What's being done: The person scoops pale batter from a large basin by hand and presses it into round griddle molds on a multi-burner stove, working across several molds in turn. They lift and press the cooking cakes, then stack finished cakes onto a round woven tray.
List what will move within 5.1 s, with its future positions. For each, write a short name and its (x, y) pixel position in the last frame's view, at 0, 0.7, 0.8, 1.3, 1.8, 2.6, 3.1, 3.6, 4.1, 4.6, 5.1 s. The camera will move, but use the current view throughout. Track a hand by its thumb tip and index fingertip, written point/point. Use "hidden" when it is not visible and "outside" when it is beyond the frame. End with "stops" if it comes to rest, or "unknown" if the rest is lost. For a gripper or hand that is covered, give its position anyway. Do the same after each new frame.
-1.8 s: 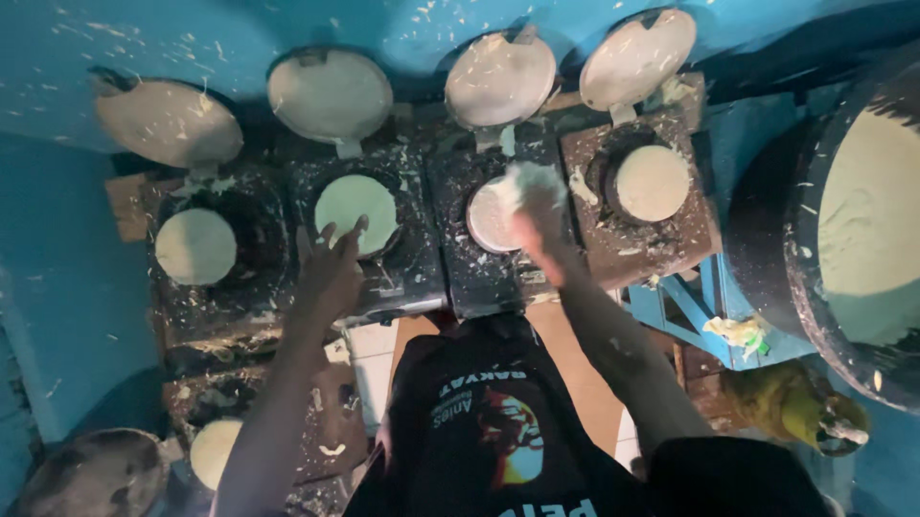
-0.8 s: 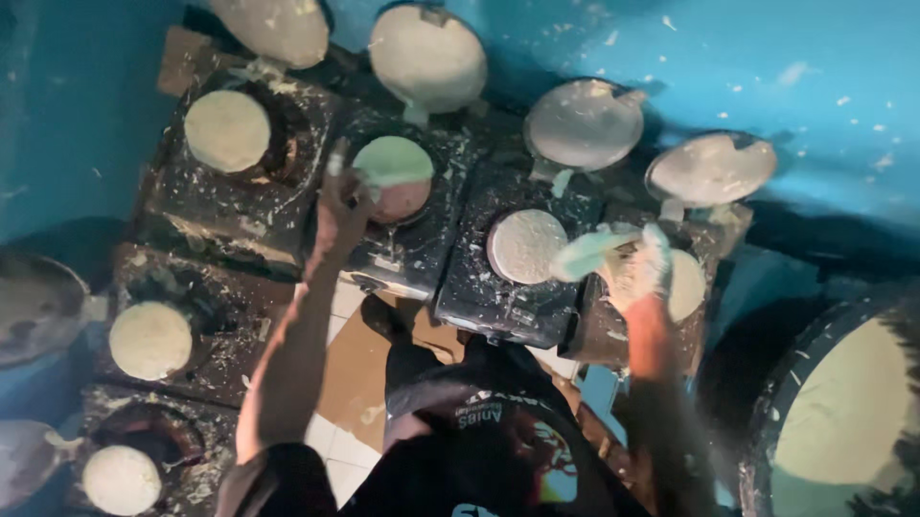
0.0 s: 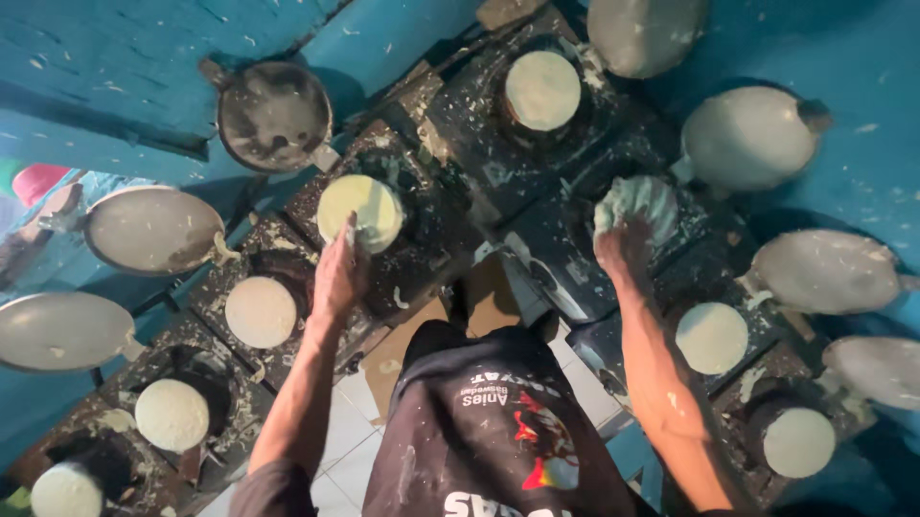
stack of thin pale round cakes: (361, 213) (370, 216) (371, 216) (393, 221) (393, 221) (393, 221) (393, 221) (364, 219) (361, 213) (360, 207) (363, 216)
lump of sticky pale dough: (637, 210) (651, 204) (620, 221) (642, 222) (720, 255) (710, 261) (610, 160) (539, 98) (561, 84) (569, 82) (638, 39)
left hand: (364, 250)/(349, 213) (387, 276)/(366, 226) (388, 271)/(364, 222) (442, 212)/(434, 181) (538, 137)/(583, 84) (536, 125)/(569, 80) (417, 92)/(397, 29) (372, 254)/(354, 224) (384, 248)/(355, 203) (393, 224)/(332, 191) (406, 230)/(350, 200)
right hand: (614, 198)/(630, 187) (623, 204)/(635, 197) (594, 223)/(604, 211) (638, 227)/(644, 218) (746, 245)/(728, 233) (711, 251)/(695, 241) (611, 170)/(611, 171) (514, 127)/(526, 98) (544, 110)/(556, 100) (550, 89)/(560, 81) (638, 42)/(648, 41)

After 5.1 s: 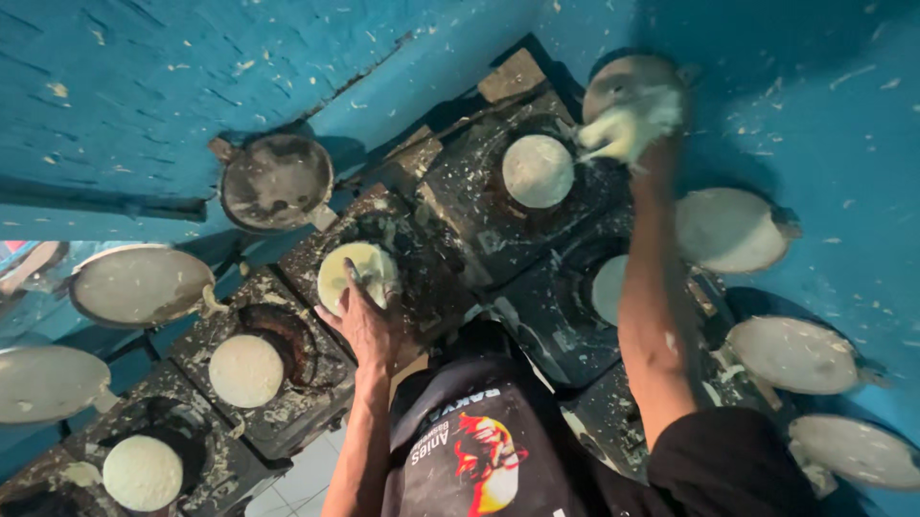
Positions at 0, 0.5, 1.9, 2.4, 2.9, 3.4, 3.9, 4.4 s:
stack of thin pale round cakes: (356, 279) (356, 278) (236, 368) (232, 367) (241, 367) (238, 368) (217, 359) (106, 495)
lump of sticky pale dough: (628, 128) (585, 141) (372, 266) (369, 267) (368, 257) (345, 250) (373, 274) (238, 353)
left hand: (398, 291)/(345, 261) (413, 293)/(366, 264) (275, 403)/(242, 373) (254, 390)/(206, 346) (283, 415)/(248, 373) (285, 406)/(254, 372) (214, 376)/(166, 351) (128, 507)/(86, 477)
right hand: (628, 131)/(637, 130) (596, 123)/(606, 119) (357, 276)/(368, 239) (353, 275)/(366, 240) (355, 256)/(366, 229) (351, 225)/(351, 215) (361, 262)/(348, 259) (224, 374)/(209, 353)

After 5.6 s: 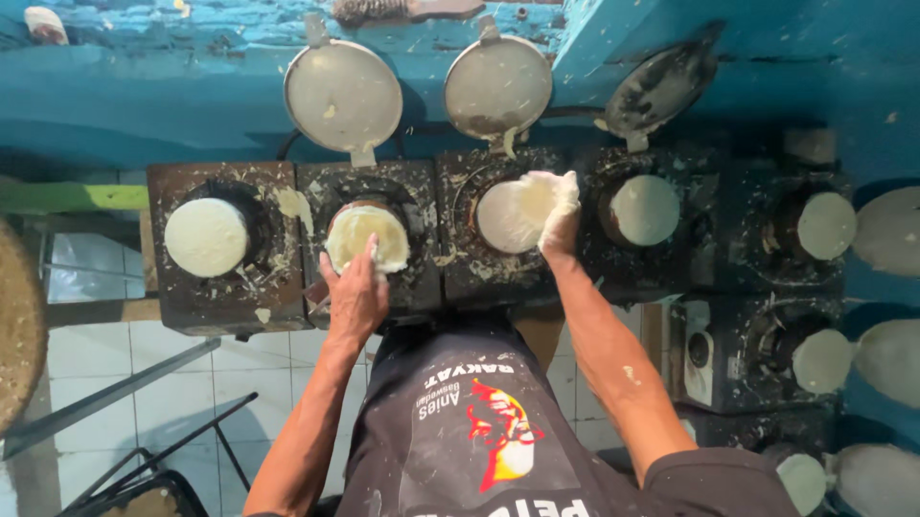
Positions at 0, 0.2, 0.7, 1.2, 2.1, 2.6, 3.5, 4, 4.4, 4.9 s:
stack of thin pale round cakes: (367, 240) (365, 242) (378, 248) (198, 213) (211, 220) (209, 234) (203, 228) (213, 223) (57, 231) outside
lump of sticky pale dough: (546, 204) (512, 208) (577, 197) (417, 234) (353, 251) (384, 227) (445, 208) (390, 275) (313, 300) (178, 333)
left hand: (382, 283)/(372, 234) (392, 294)/(384, 245) (380, 271)/(357, 234) (190, 245)/(160, 203) (218, 258)/(184, 199) (235, 262)/(189, 214) (231, 245)/(172, 203) (232, 235)/(184, 191) outside outside
right hand: (533, 186)/(515, 181) (526, 194)/(507, 186) (625, 174)/(584, 169) (413, 233)/(404, 225) (322, 272)/(343, 232) (352, 227)/(372, 195) (458, 184)/(430, 186) (399, 239)/(376, 242) (325, 264)/(301, 262) (177, 306)/(180, 293)

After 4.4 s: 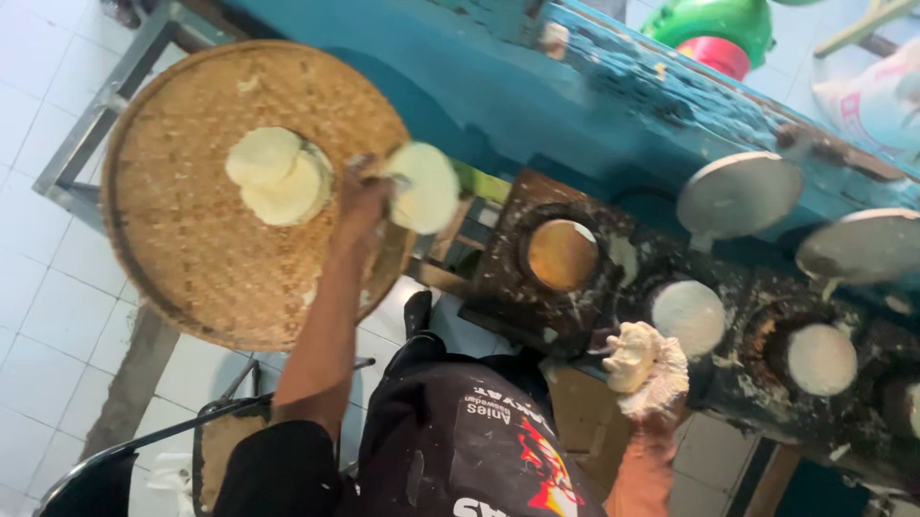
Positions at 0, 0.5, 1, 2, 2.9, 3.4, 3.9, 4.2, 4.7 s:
stack of thin pale round cakes: (421, 187) (274, 153) (269, 157) stops
lump of sticky pale dough: (641, 360) (556, 346) (553, 351) (640, 448) (565, 247) (553, 259) (570, 272) (610, 261) (681, 282)
left hand: (397, 183)/(381, 156) (234, 140)/(234, 128) (251, 161)/(198, 131) (606, 238)/(629, 197) (477, 261)/(484, 247) (486, 238)/(509, 238) (475, 246)/(497, 249) (473, 249)/(498, 254) (486, 269)/(483, 249)
right hand: (676, 337)/(643, 322) (581, 327)/(563, 309) (571, 336)/(554, 313) (678, 471)/(652, 432) (536, 261)/(541, 241) (526, 267)/(535, 243) (545, 261)/(560, 246) (605, 263)/(603, 247) (705, 301)/(676, 286)

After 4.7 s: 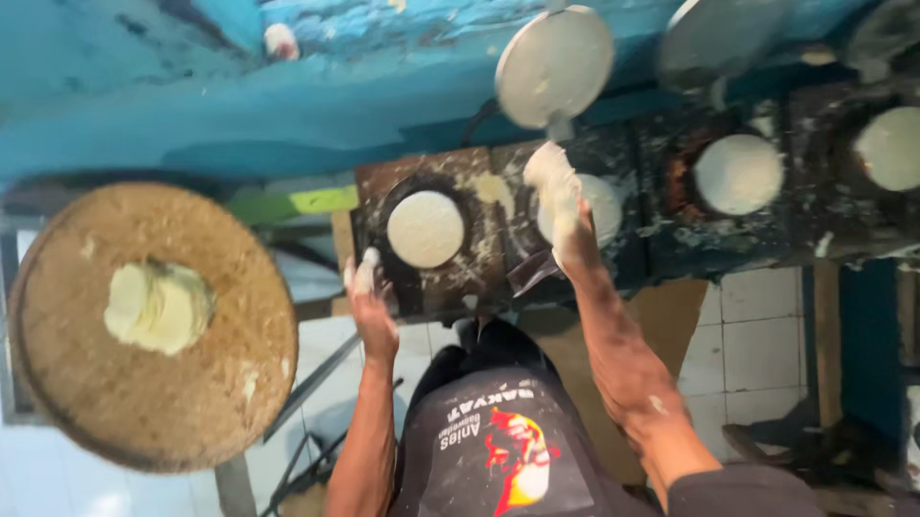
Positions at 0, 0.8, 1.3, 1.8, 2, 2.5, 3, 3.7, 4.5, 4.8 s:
lump of sticky pale dough: (553, 180) outside outside outside outside outside outside outside outside outside
left hand: (365, 280)/(361, 260) (673, 462)/(693, 454) outside outside outside outside outside outside outside outside
right hand: (582, 186)/(555, 184) outside outside outside outside outside outside outside outside outside

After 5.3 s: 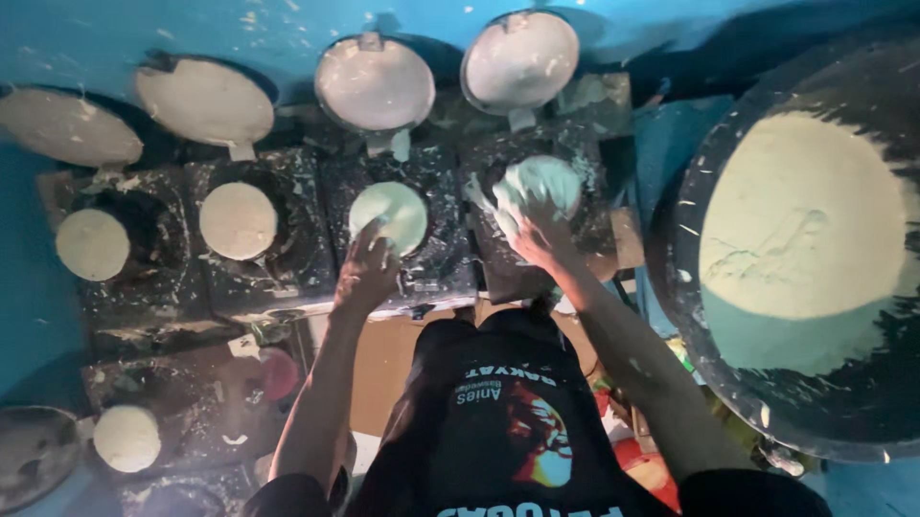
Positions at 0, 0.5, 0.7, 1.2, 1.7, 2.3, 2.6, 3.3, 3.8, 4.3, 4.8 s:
lump of sticky pale dough: (535, 192) (560, 187) (531, 193) (517, 191) (572, 152) (564, 212) (410, 224) (412, 215) (387, 221) (385, 220) (479, 249)
thin pale round cake: (388, 218) (388, 215) (388, 216) (390, 217) (387, 218) (361, 210) (215, 170) (219, 221) (235, 217) stops
left hand: (392, 251)/(389, 239) (417, 238)/(389, 192) (418, 242)/(385, 199) (422, 242)/(386, 201) (424, 238)/(386, 201) (347, 216)/(330, 186) (234, 211)/(218, 178) (241, 265)/(229, 230) (271, 232)/(236, 190) (268, 234)/(232, 208) (262, 226)/(205, 201)
right hand: (515, 213)/(523, 186) (547, 211)/(558, 184) (515, 215)/(526, 187) (488, 215)/(485, 194) (548, 135)/(554, 133) (593, 184)/(552, 185) (408, 248)/(407, 218) (399, 240)/(403, 212) (375, 240)/(368, 212) (367, 219)/(367, 201) (482, 242)/(467, 234)

